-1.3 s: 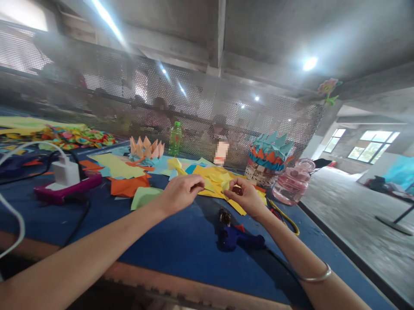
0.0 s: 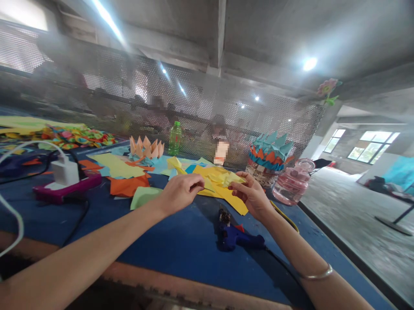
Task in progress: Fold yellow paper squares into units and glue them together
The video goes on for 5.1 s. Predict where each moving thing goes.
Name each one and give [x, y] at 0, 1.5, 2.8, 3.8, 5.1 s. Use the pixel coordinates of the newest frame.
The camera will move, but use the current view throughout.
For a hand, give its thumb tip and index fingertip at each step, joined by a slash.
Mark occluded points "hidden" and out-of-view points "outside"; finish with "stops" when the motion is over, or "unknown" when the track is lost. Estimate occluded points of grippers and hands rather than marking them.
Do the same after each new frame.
folded yellow paper unit: [234, 180] [217, 191] [214, 194] [217, 192] [220, 199]
left hand: [199, 186]/[201, 189] [207, 191]/[206, 194] [206, 193]/[205, 195] [206, 193]/[215, 179] [208, 194]/[212, 198]
right hand: [231, 183]/[234, 175] [219, 191]/[223, 195] [217, 195]/[221, 199] [216, 198]/[219, 199] [214, 199]/[214, 201]

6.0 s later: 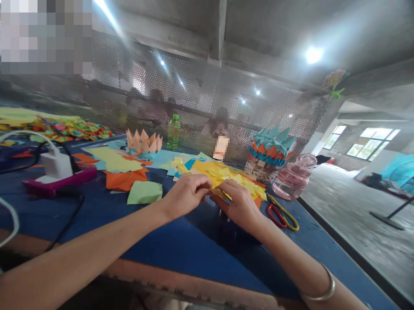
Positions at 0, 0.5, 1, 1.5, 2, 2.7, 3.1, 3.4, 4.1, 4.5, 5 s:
blue hot glue gun: [229, 228] [229, 228] [229, 228] [229, 228] [229, 228] [232, 223] [247, 191] [246, 190] [238, 198] stops
chain of glued yellow paper units: [184, 171] [184, 171] [178, 172] [178, 172] [175, 174] [170, 174] [172, 173] [170, 173] [176, 168] [179, 159] [178, 154]
folded yellow paper unit: [220, 193] [218, 194] [215, 192] [212, 192] [211, 193] [209, 189] [208, 192] [206, 190] [207, 189] [207, 187] hidden
left hand: [205, 190]/[209, 194] [206, 192]/[216, 193] [206, 190]/[209, 193] [204, 191]/[203, 196] [204, 192]/[203, 198] [200, 189]/[202, 193] [201, 191]/[201, 196] [200, 189]/[201, 195] [200, 188]/[205, 192] [202, 185]/[207, 189] [201, 185]/[210, 187]
right hand: [212, 194]/[216, 199] [211, 195]/[215, 199] [245, 167]/[242, 168] [249, 183]/[251, 178] [245, 185]/[247, 184] [251, 233]/[233, 212] [246, 200]/[243, 195] [240, 202]/[236, 198] [235, 207]/[234, 206] [232, 207]/[237, 208] [232, 208]/[238, 209]

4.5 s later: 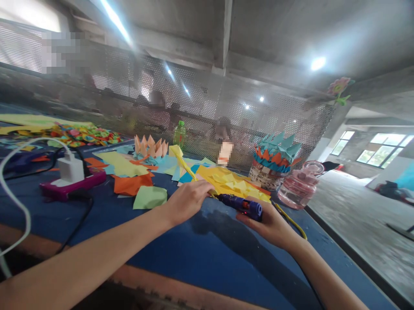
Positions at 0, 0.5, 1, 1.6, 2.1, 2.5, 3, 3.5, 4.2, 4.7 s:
blue hot glue gun: [245, 206] [246, 206] [247, 206] [247, 205] [248, 200] [250, 201] [252, 200] [239, 222] [236, 238] [236, 238]
chain of glued yellow paper units: [184, 165] [184, 161] [182, 159] [180, 158] [176, 157] [176, 160] [179, 160] [177, 163] [183, 169] [182, 170]
left hand: [207, 192]/[212, 195] [206, 191]/[214, 193] [205, 189]/[215, 189] [205, 186]/[215, 186] [205, 180]/[211, 182] [206, 180]/[212, 181] [209, 182]/[214, 182] [208, 182]/[212, 183] [210, 187]/[213, 191] [208, 189]/[212, 192]
right hand: [237, 215]/[242, 216] [237, 216]/[243, 217] [237, 216]/[246, 218] [237, 216]/[245, 217] [239, 210]/[249, 210] [243, 208]/[251, 206] [245, 208]/[253, 207] [240, 240]/[242, 219] [257, 194]/[259, 190] unknown

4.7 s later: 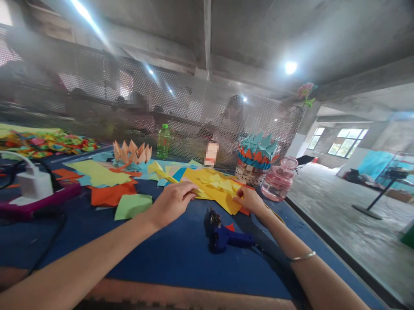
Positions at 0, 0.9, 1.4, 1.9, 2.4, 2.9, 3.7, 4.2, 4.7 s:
chain of glued yellow paper units: [166, 176] [164, 179] [165, 182] [166, 184] [167, 184] [168, 183] [171, 181] stops
folded yellow paper unit: [237, 193] [220, 201] stops
left hand: [193, 193]/[197, 195] [193, 196]/[197, 195] [196, 198]/[199, 198] [198, 201]/[200, 201] [199, 202]/[202, 201] [199, 203]/[203, 202] [198, 200]/[202, 197] [200, 201]/[203, 197] [200, 204]/[202, 201]

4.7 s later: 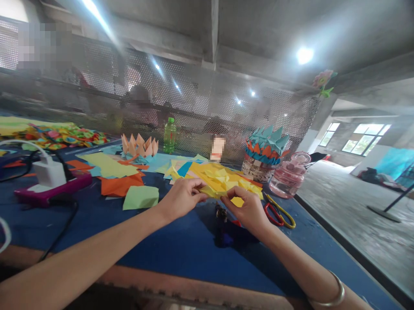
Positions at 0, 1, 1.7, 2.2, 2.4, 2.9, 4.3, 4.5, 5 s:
left hand: [205, 197]/[208, 194] [205, 197]/[208, 199] [211, 199]/[212, 201] [212, 201]/[210, 203] [211, 200]/[210, 204] [213, 201]/[216, 201] [208, 199]/[214, 202] [205, 195]/[210, 197] [206, 194]/[207, 195]
right hand: [224, 196]/[227, 202] [224, 201]/[225, 207] [222, 197]/[216, 197] [220, 199]/[216, 202] [219, 202]/[217, 201] [218, 204]/[219, 207] [218, 204]/[220, 205] [219, 204]/[220, 197] [221, 201]/[221, 196]

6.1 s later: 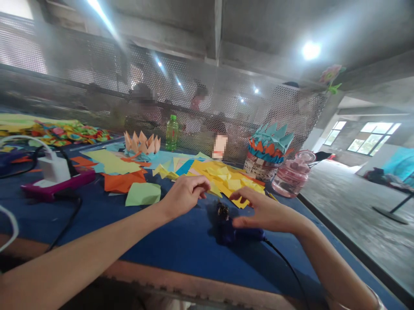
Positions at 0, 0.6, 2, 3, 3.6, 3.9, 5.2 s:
blue hot glue gun: [230, 230] [239, 212] [243, 190] [245, 189] [246, 188] [245, 190] [225, 234]
chain of glued yellow paper units: [169, 175] [162, 177] [164, 164] [160, 163] [158, 162] [156, 161] [161, 165]
left hand: [203, 189]/[208, 193] [201, 183]/[205, 187] [195, 182]/[209, 184] [194, 179]/[207, 182] [191, 178]/[205, 178] [189, 173]/[201, 176] [194, 180]/[204, 183]
right hand: [233, 219]/[229, 202] [249, 217]/[238, 208] [235, 199]/[232, 195] [237, 198]/[231, 192] [238, 197]/[231, 190] [238, 200]/[237, 195] [232, 185]/[235, 182]

